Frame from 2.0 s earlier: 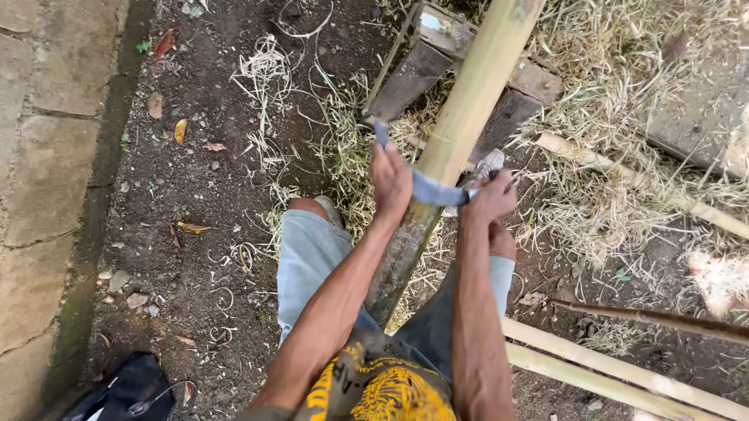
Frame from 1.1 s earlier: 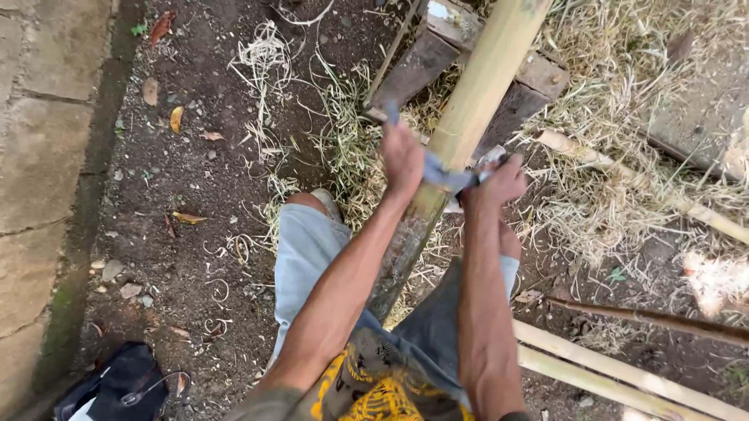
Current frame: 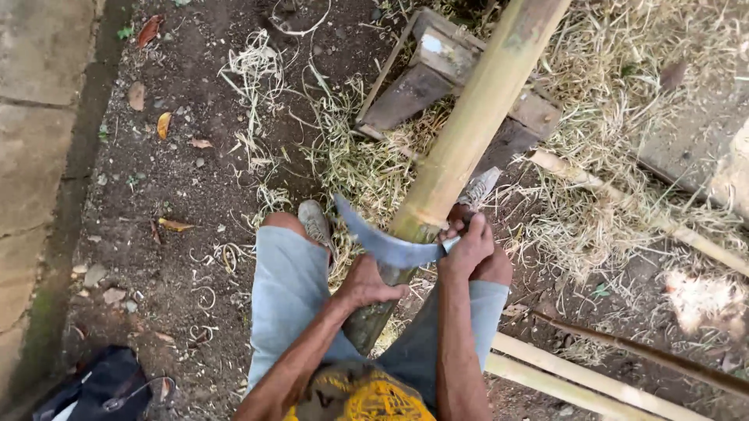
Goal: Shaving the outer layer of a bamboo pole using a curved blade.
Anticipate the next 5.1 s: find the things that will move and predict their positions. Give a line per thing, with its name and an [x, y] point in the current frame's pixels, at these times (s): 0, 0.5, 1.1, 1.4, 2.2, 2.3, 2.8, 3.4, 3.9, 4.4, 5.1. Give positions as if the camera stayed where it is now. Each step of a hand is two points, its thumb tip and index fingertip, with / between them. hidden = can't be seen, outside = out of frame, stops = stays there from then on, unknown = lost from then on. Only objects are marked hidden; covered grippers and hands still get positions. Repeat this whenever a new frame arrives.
curved sickle blade: [398, 253] [476, 222] [432, 239] [404, 257] [419, 218] [409, 238] [415, 224] [406, 248] [420, 220] [417, 240] [421, 219]
thick bamboo pole: [448, 170] [445, 172] [443, 192] stops
left hand: [405, 292]/[396, 249] [445, 195]/[434, 155] [384, 169]/[393, 184] [362, 205]/[369, 215] [375, 163]/[385, 174] [369, 180]/[379, 187] [372, 172]/[377, 159] [365, 192]/[373, 196] [379, 168]/[388, 162] [373, 189]/[381, 196] [377, 167]/[386, 174]
right hand: [479, 215]/[467, 213] [543, 255]/[535, 253] [509, 251]/[502, 254] [487, 242]/[477, 247] [503, 205]/[489, 208] [492, 222]/[483, 222] [501, 209]/[489, 210] [484, 235]/[475, 235] [500, 209]/[491, 210] [493, 225]/[481, 230] [500, 203]/[488, 206]

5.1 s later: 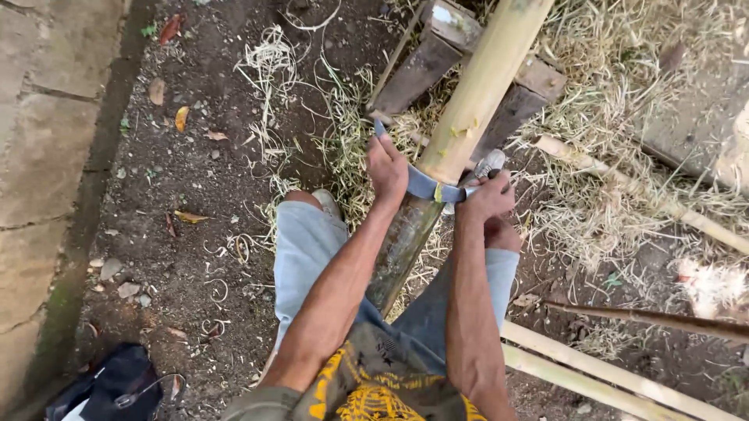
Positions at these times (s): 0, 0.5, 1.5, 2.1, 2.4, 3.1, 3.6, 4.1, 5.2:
curved sickle blade: [431, 189] [437, 173] [427, 225] [432, 205] [434, 198] [426, 186] [413, 208] [414, 209] [415, 216]
left hand: [387, 136]/[395, 145] [401, 117]/[408, 128] [386, 173]/[391, 180] [395, 145]/[402, 155] [398, 139]/[405, 147] [414, 267]/[394, 225] [370, 183]/[370, 181] [367, 166]/[377, 175] [370, 169]/[382, 171]
right hand: [506, 171]/[495, 176] [517, 159]/[503, 165] [503, 201]/[489, 203] [507, 179]/[495, 184] [510, 180]/[499, 179] [510, 167]/[498, 172] [499, 188]/[493, 191] [492, 181]/[489, 184] [498, 200]/[480, 205]

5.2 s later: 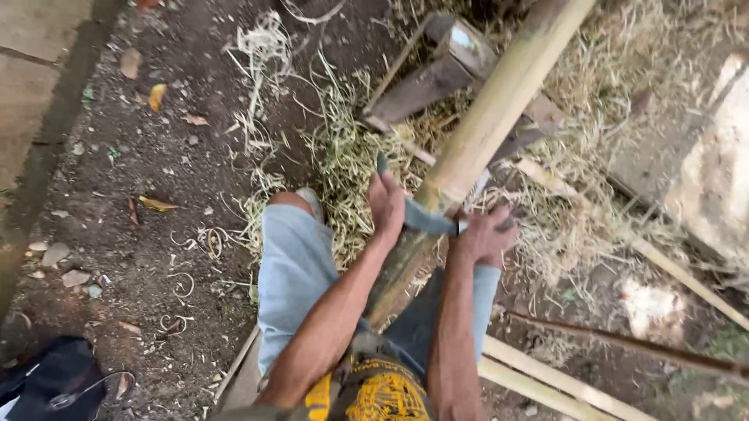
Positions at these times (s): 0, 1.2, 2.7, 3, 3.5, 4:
curved sickle blade: [426, 221] [427, 219] [424, 230] [442, 199] [452, 181] [431, 234]
left hand: [386, 172]/[396, 175] [391, 168]/[400, 176] [392, 183]/[390, 166] [410, 150]/[415, 158] [420, 132]/[426, 137] [396, 186]/[399, 196]
right hand: [506, 209]/[487, 213] [499, 209]/[488, 214] [495, 211]/[483, 217] [513, 194]/[507, 197] [531, 166]/[519, 171] [502, 215]/[491, 215]

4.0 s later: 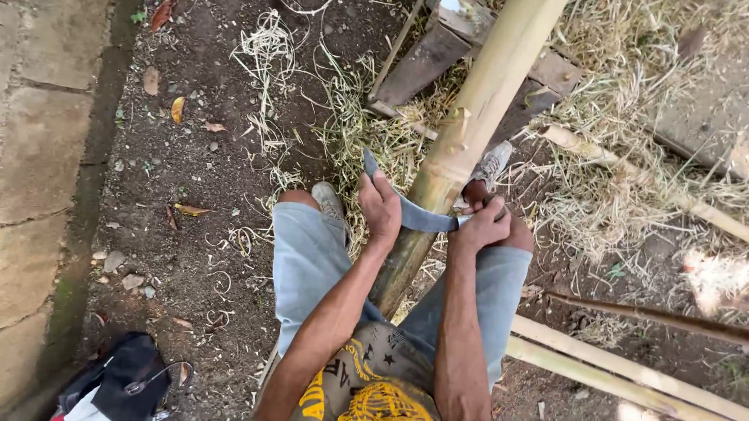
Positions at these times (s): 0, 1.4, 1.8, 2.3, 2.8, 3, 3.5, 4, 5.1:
curved sickle blade: [423, 220] [429, 192] [442, 193] [459, 159] [429, 223] [443, 185] [473, 144] [426, 228] [439, 198]
left hand: [381, 173]/[386, 183] [390, 144]/[398, 151] [407, 136]/[412, 146] [427, 102]/[433, 109] [394, 172]/[396, 180] [408, 131]/[411, 141] [442, 85]/[446, 94] [394, 180]/[394, 189] [408, 139]/[408, 133]
right hand: [501, 196]/[490, 197] [506, 170]/[498, 173] [517, 166]/[505, 172] [532, 145]/[521, 149] [498, 199]/[488, 200] [512, 168]/[501, 172] [537, 131]/[529, 138] [489, 202]/[478, 203] [503, 182]/[492, 181]

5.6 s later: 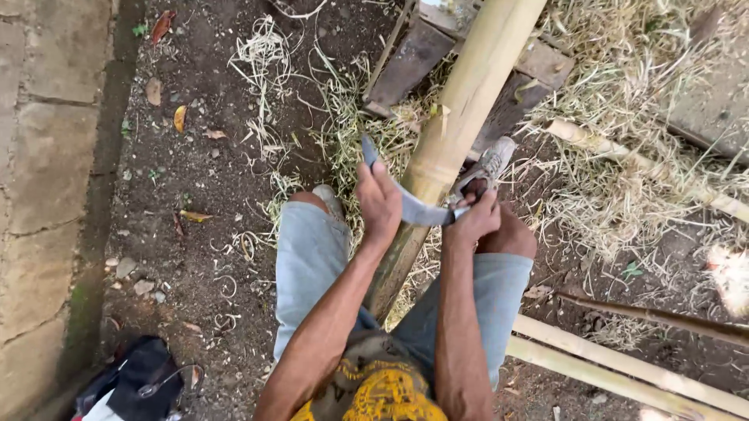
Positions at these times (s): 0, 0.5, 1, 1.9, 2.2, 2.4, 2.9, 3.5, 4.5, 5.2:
curved sickle blade: [420, 213] [440, 153] [444, 129] [392, 228] [389, 225] [398, 228] [399, 215] [410, 209] [422, 172] [422, 179]
thick bamboo pole: [441, 150] [441, 150] [441, 150] [452, 138] stops
left hand: [379, 167]/[387, 173] [397, 99]/[406, 109] [393, 87]/[402, 93] [396, 284]/[388, 230] [357, 198]/[364, 195] [347, 180]/[359, 189] [354, 165]/[352, 147] [365, 155]/[377, 161] [378, 124]/[381, 113] [374, 127]/[385, 136]
right hand: [493, 189]/[481, 189] [535, 128]/[523, 133] [539, 95]/[531, 106] [477, 186]/[474, 185] [477, 190]/[477, 191] [481, 201]/[477, 204] [484, 193]/[481, 194] [496, 194]/[486, 195] [511, 147]/[501, 151] [503, 160]/[495, 162]

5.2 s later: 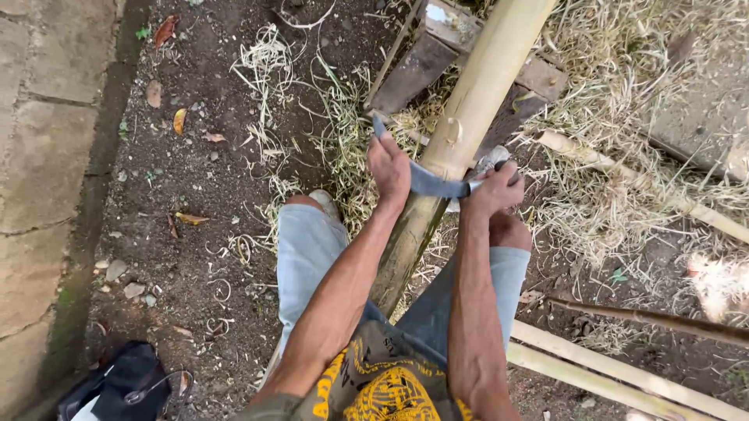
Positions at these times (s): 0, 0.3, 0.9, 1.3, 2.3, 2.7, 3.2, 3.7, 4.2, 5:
curved sickle blade: [432, 186] [427, 198] [437, 158] [412, 209] [442, 152] [422, 221] [428, 213] [435, 217] [435, 216] [451, 187]
left hand: [388, 135]/[398, 145] [385, 144]/[395, 149] [393, 111]/[395, 105] [365, 165]/[378, 175] [403, 101]/[412, 105] [382, 172]/[387, 180] [392, 160]/[403, 170] [403, 160]/[405, 169] [402, 161]/[411, 170] [422, 125]/[429, 137]
right hand: [507, 169]/[500, 171] [504, 178]/[495, 182] [519, 140]/[511, 144] [495, 181]/[489, 182] [524, 133]/[513, 136] [498, 201]/[488, 199] [503, 195]/[495, 197] [508, 199]/[497, 199] [510, 196]/[500, 198] [523, 171]/[514, 173]

